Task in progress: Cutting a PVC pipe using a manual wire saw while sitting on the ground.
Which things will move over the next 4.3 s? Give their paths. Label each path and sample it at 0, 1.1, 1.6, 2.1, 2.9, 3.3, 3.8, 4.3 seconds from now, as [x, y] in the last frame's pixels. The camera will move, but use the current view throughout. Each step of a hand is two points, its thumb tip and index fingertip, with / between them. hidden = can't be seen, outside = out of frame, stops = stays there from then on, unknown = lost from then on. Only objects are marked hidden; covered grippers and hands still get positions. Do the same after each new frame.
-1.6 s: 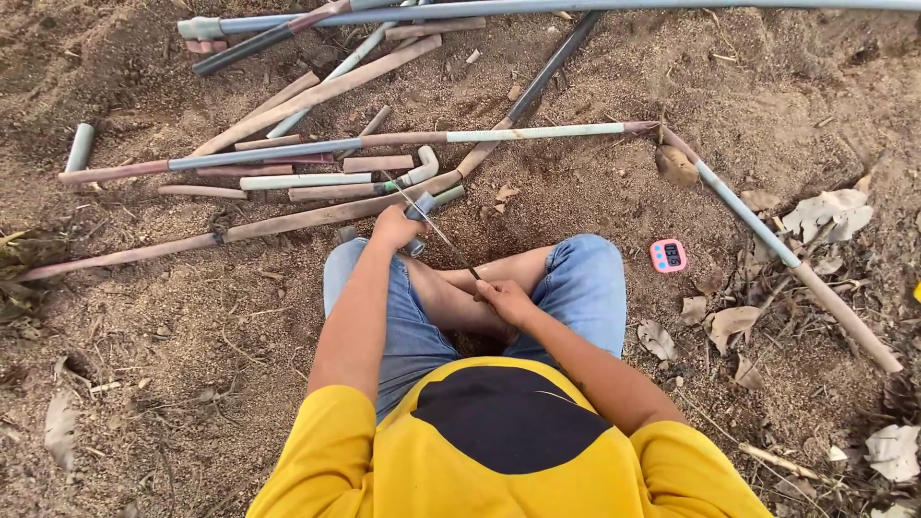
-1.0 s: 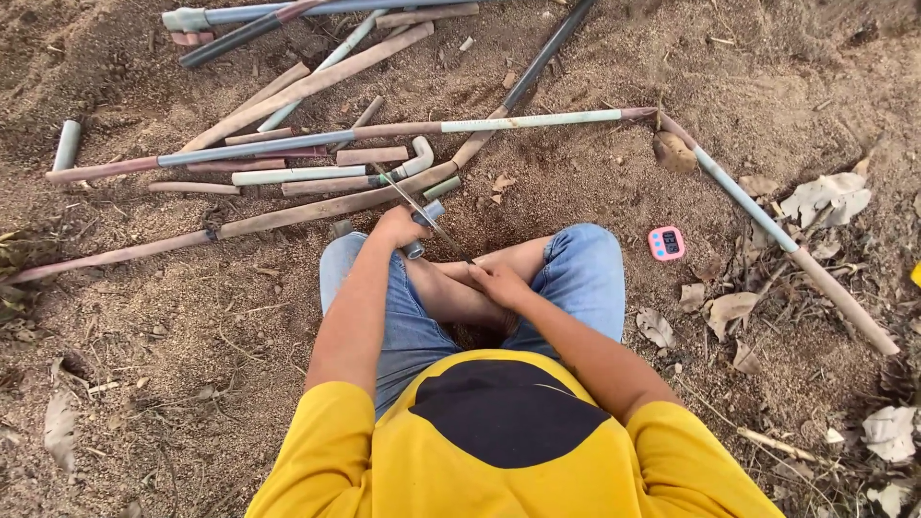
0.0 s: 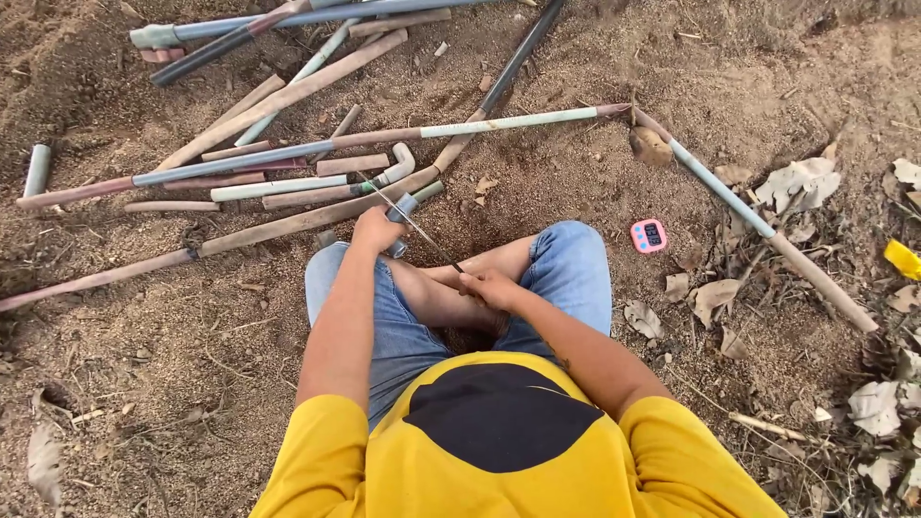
thin metal hand saw: [414, 227] [409, 218] [407, 217] [398, 212] [400, 216] [416, 229] stops
right hand: [460, 275]/[463, 295] [463, 264]/[458, 246] [454, 259]/[449, 245] [452, 260]/[448, 247] [449, 262]/[448, 261] [458, 279]/[456, 278] stops

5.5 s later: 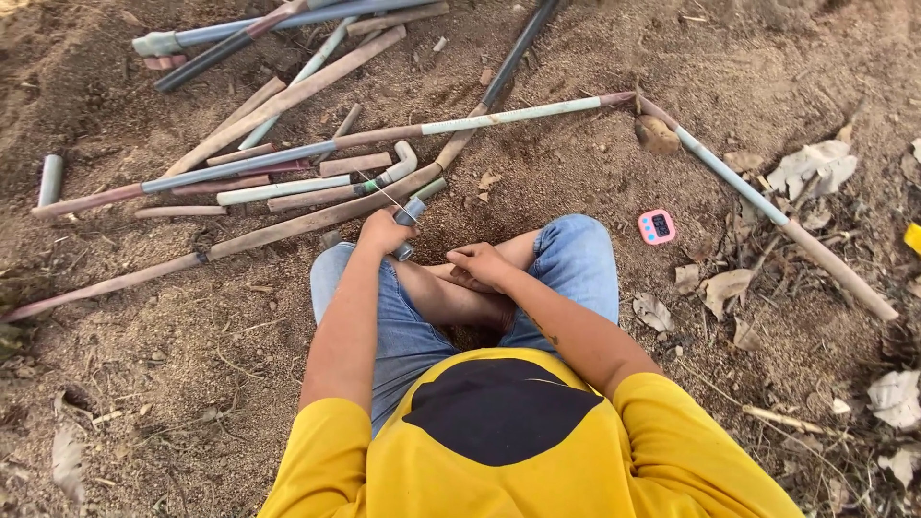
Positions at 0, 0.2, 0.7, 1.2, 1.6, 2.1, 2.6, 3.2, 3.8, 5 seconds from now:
thin metal hand saw: [403, 210] [417, 222] [424, 228] [412, 224] [397, 213] [395, 208] [395, 209] [400, 214] [400, 213] [416, 227]
right hand: [449, 254]/[448, 255] [461, 271]/[462, 269] [469, 281]/[473, 276] [458, 273]/[461, 268] [446, 258]/[446, 255] [445, 256]/[446, 254] [446, 256]/[446, 252] [449, 260]/[449, 255] [453, 261]/[453, 256] [463, 281]/[466, 274]

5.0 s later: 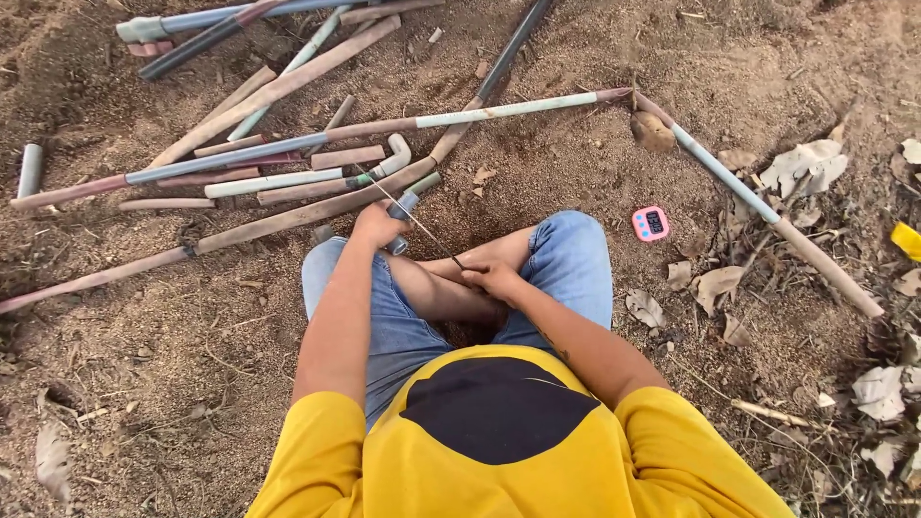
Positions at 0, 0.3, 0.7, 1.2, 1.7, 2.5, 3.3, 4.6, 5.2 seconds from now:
short gray-blue PVC pipe piece: [397, 214] [403, 218] [396, 206] [412, 196] [402, 204] [397, 199] [394, 200] [396, 211] [400, 218]
thin metal hand saw: [412, 217] [395, 198] [411, 212] [434, 208] [422, 207] [415, 205] [410, 208] [413, 213] [401, 206]
left hand: [416, 233]/[401, 217] [419, 235]/[404, 217] [411, 223]/[400, 205] [423, 207]/[414, 197] [413, 217]/[405, 200] [408, 212]/[401, 199] [407, 215]/[401, 203] [415, 223]/[402, 212] [415, 233]/[401, 216]
right hand: [459, 273]/[461, 266] [444, 262]/[447, 252] [460, 270]/[465, 261] [480, 269]/[474, 267] [465, 256]/[468, 268] [471, 264]/[463, 267] [469, 264]/[463, 259] [461, 257]/[457, 255] [450, 253]/[447, 250]

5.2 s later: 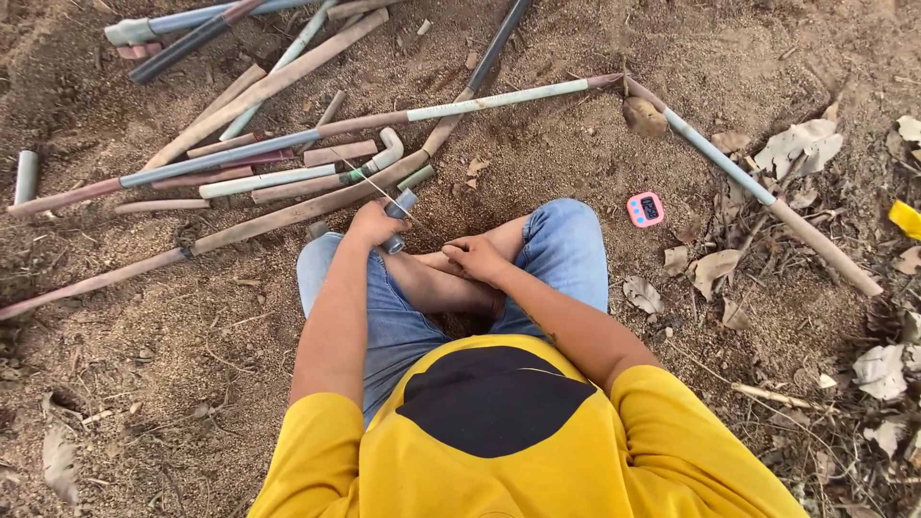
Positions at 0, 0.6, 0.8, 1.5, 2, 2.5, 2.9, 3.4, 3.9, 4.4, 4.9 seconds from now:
right hand: [446, 248]/[443, 245] [448, 258]/[446, 252] [454, 259]/[452, 253] [453, 248]/[448, 241] [448, 249]/[443, 242] [453, 256]/[450, 247] [459, 261]/[454, 253] [462, 260]/[457, 252] [457, 259]/[454, 249] stops

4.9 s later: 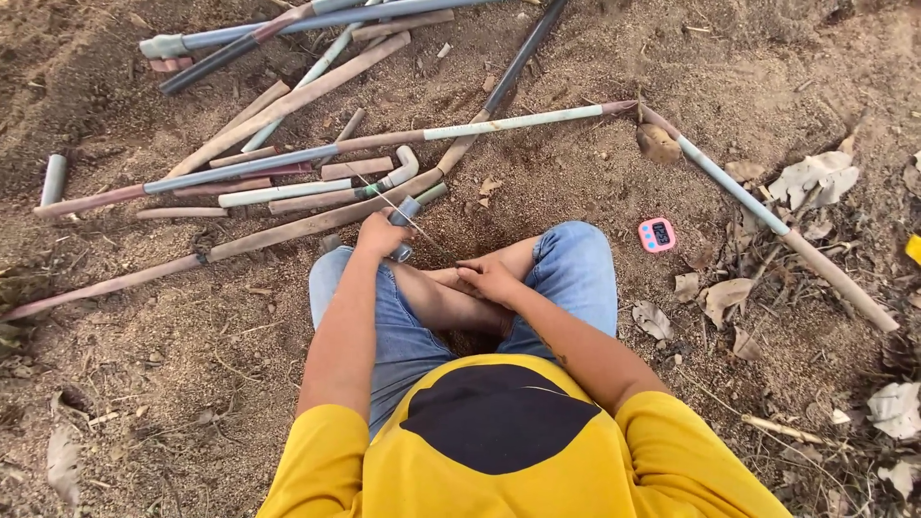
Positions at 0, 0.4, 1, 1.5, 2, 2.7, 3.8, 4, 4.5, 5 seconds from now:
thin metal hand saw: [410, 222] [397, 212] [407, 222] [408, 222] [397, 211] [404, 217] [406, 222] [400, 217] [397, 213] [393, 213]
right hand: [461, 270]/[457, 263] [450, 260]/[446, 252] [460, 271]/[455, 262] [464, 273]/[459, 264] [453, 260]/[448, 252] [460, 268]/[456, 259] [463, 270]/[457, 262] [456, 267]/[447, 250] [460, 257]/[448, 238] [455, 272]/[441, 236]

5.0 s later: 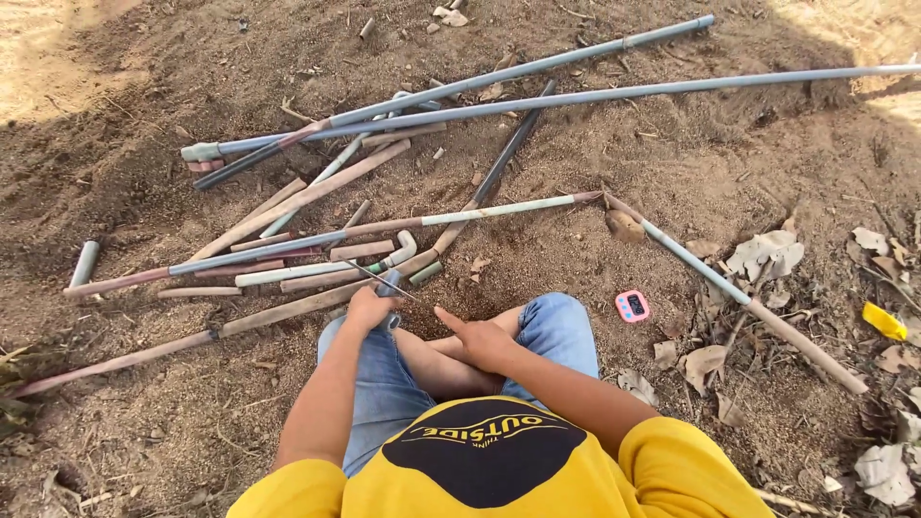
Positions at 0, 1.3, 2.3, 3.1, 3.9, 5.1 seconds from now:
thin metal hand saw: [394, 288] [389, 293] [397, 299] [386, 293] [399, 301] [398, 307]
left hand: [401, 305]/[385, 294] [401, 311]/[386, 301] [399, 305]/[382, 301] [410, 321]/[395, 311] stops
right hand: [451, 344]/[438, 310] [439, 361]/[431, 315] [443, 359]/[437, 320] [434, 352]/[425, 312] [446, 355]/[433, 319] [462, 361]/[440, 333]

